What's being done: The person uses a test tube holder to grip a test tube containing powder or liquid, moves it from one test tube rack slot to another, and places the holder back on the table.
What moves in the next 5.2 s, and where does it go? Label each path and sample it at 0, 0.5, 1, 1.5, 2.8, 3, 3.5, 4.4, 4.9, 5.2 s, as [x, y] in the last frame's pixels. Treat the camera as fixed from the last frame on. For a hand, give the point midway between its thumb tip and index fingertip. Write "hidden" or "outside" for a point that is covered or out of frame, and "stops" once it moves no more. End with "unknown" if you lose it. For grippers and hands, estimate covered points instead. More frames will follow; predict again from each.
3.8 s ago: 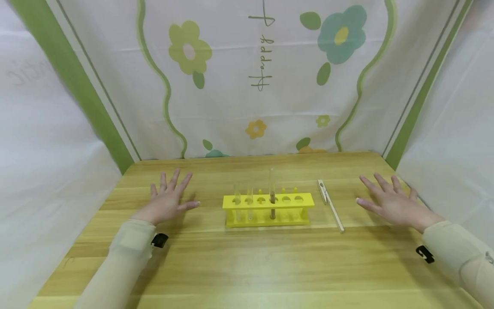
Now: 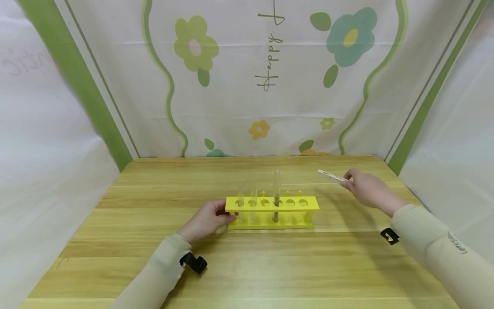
wooden test tube holder: [342, 179] [343, 159] [328, 170] [315, 185] [304, 179] [302, 180] [299, 180] [299, 189] [299, 195] [299, 198]
right hand: [345, 184] [346, 167] [331, 177] [319, 189] [304, 180] [302, 180] [300, 180] [300, 191] [301, 197] [302, 200]

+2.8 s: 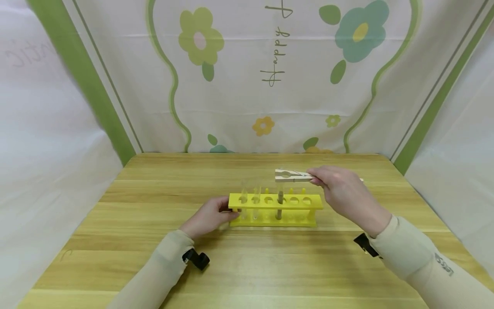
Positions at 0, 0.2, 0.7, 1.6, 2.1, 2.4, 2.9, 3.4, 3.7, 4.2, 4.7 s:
wooden test tube holder: [309, 177] [307, 178] [304, 178] [303, 187] [303, 193] [304, 196] [304, 197] [304, 197] [305, 195] [308, 184] [312, 172]
glass test tube with brown powder: [280, 201] [280, 201] [280, 201] [280, 201] [280, 201] [280, 201] [282, 201] [282, 201] [283, 200] [285, 189] [287, 176]
right hand: [309, 178] [307, 178] [305, 178] [305, 189] [305, 195] [307, 198] [307, 198] [305, 200] [308, 197] [309, 186] [315, 173]

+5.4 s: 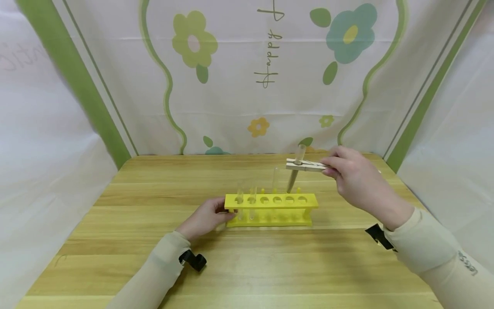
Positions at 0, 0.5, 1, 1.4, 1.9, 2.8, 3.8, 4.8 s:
wooden test tube holder: [320, 167] [323, 171] [320, 175] [318, 178] [316, 182] [312, 192] stops
glass test tube with brown powder: [296, 170] [299, 173] [297, 177] [295, 180] [293, 185] [291, 196] stops
right hand: [323, 169] [326, 173] [325, 177] [321, 181] [319, 185] [314, 195] stops

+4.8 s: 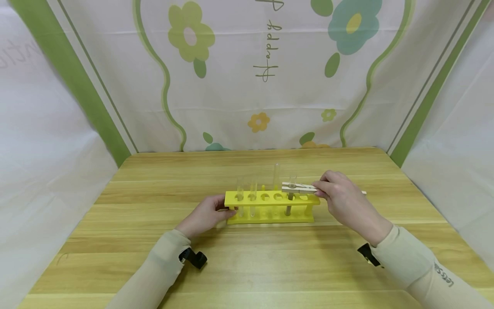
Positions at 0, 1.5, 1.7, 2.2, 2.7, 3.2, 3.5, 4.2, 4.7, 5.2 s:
wooden test tube holder: [313, 189] [325, 168] [330, 165] [339, 159] [349, 156] [358, 159] [354, 170] [344, 181] [340, 187] [340, 192]
right hand: [315, 191] [329, 169] [334, 165] [342, 164] [350, 160] [356, 164] [352, 174] [344, 186] [342, 193] [339, 197]

